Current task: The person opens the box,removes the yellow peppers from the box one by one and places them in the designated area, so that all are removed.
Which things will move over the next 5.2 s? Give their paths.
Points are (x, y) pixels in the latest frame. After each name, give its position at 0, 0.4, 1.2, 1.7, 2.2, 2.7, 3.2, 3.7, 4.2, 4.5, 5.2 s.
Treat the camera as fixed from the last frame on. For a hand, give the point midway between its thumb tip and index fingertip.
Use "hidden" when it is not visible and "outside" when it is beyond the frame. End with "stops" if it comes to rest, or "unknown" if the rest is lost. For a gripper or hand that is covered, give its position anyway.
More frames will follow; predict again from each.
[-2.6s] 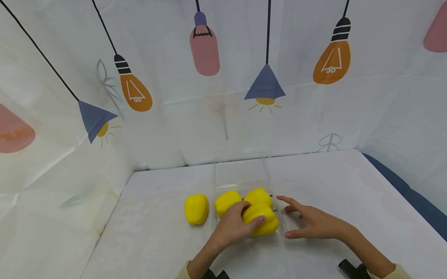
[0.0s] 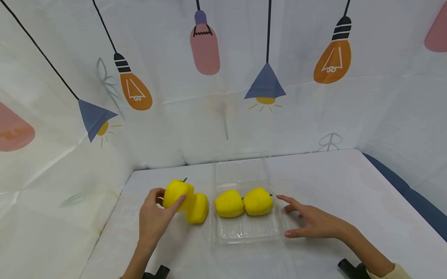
yellow bell pepper: (178, 195) (169, 197) (169, 206) (170, 210) stops
left hand: (173, 197) (164, 198) (163, 210) (165, 215) (167, 216) (165, 213) (170, 207) (184, 205) (199, 204) (207, 204) (223, 204)

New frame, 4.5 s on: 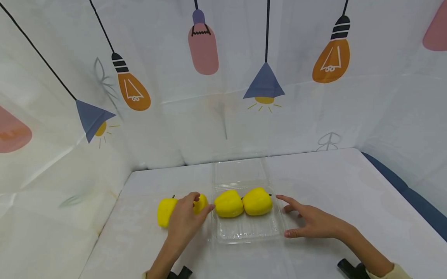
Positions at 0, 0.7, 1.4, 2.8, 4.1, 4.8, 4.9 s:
left hand: (207, 204) (222, 204) (230, 203) (234, 208) (232, 207) (226, 206) (224, 205)

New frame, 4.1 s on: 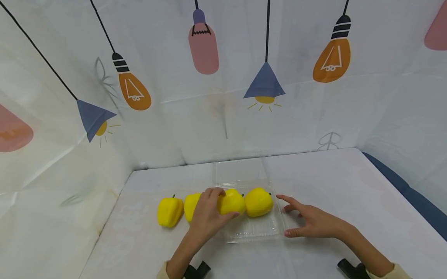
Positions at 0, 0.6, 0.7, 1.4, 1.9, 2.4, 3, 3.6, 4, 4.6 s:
yellow bell pepper: (231, 203) (227, 203) (225, 204) (214, 207) (199, 214) (192, 219) (190, 228) (191, 237) stops
left hand: (233, 207) (226, 206) (224, 205) (214, 206) (198, 211) (192, 214) (189, 225) (189, 235) stops

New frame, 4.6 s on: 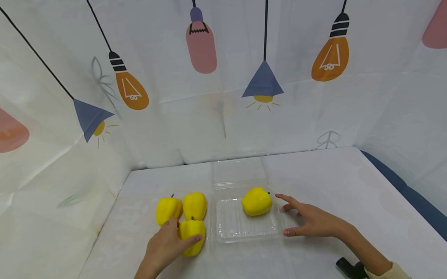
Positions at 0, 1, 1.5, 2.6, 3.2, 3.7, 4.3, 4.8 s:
left hand: (189, 236) (189, 234) (188, 224) (217, 210) (233, 203) (243, 202) (254, 202) (258, 204)

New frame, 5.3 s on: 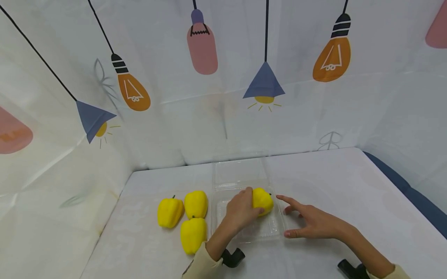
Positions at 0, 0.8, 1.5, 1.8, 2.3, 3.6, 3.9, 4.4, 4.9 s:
yellow bell pepper: (260, 202) (259, 202) (255, 201) (250, 200) (244, 205) (219, 210) (213, 210) (200, 212) (187, 214)
left hand: (260, 205) (261, 206) (255, 205) (250, 204) (244, 205) (218, 212) (211, 212) (198, 213) (185, 215)

